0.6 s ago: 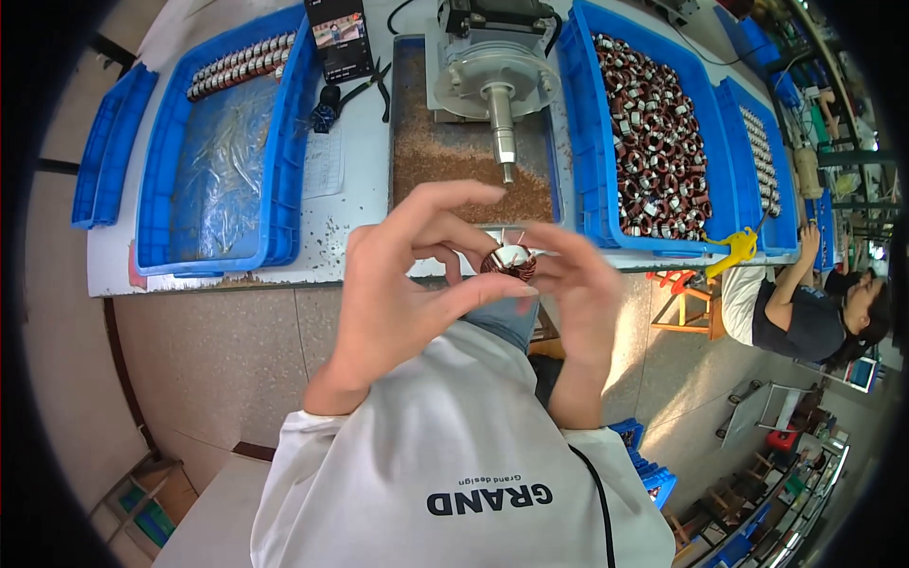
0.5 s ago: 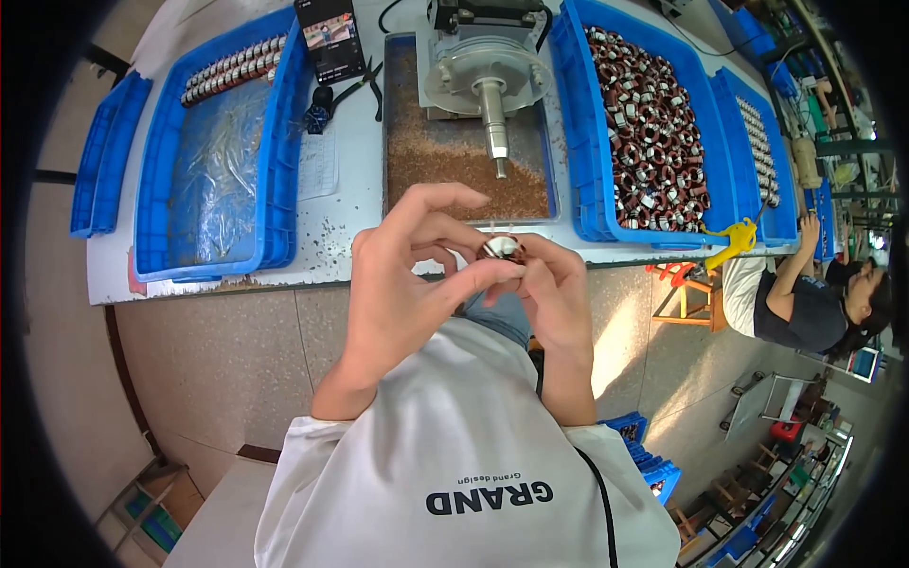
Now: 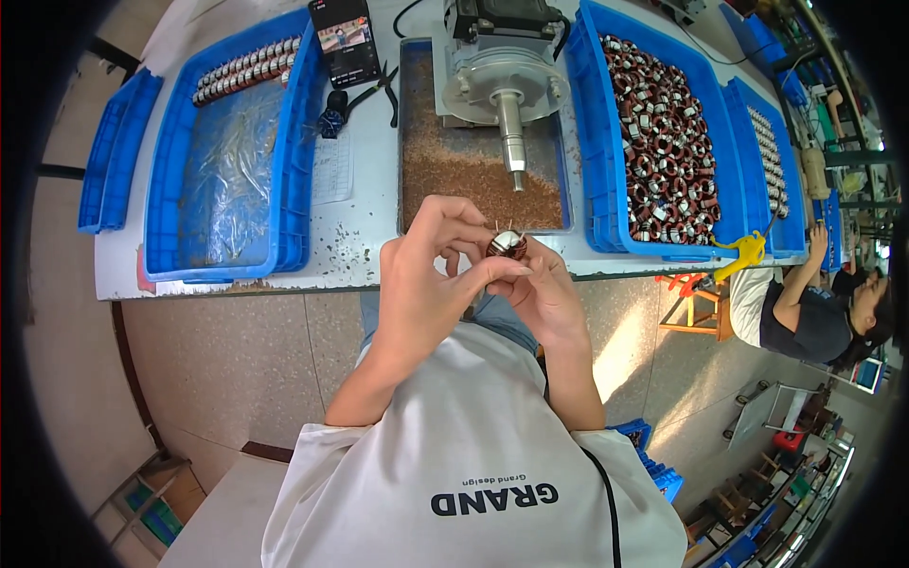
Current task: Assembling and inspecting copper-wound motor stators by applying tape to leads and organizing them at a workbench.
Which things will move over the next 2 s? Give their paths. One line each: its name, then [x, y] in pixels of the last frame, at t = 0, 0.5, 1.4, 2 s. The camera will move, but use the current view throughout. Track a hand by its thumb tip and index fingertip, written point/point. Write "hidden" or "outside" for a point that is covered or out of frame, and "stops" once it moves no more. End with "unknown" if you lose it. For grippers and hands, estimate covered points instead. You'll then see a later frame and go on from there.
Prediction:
copper-wound ring coil with leads: [507, 247] [506, 241] [516, 234] [522, 230]
left hand: [505, 267]/[476, 227] [499, 265]/[486, 229] [507, 261]/[502, 217] [515, 253]/[507, 214]
right hand: [515, 261]/[493, 240] [509, 251]/[488, 235] [527, 232]/[497, 229] [532, 229]/[504, 223]

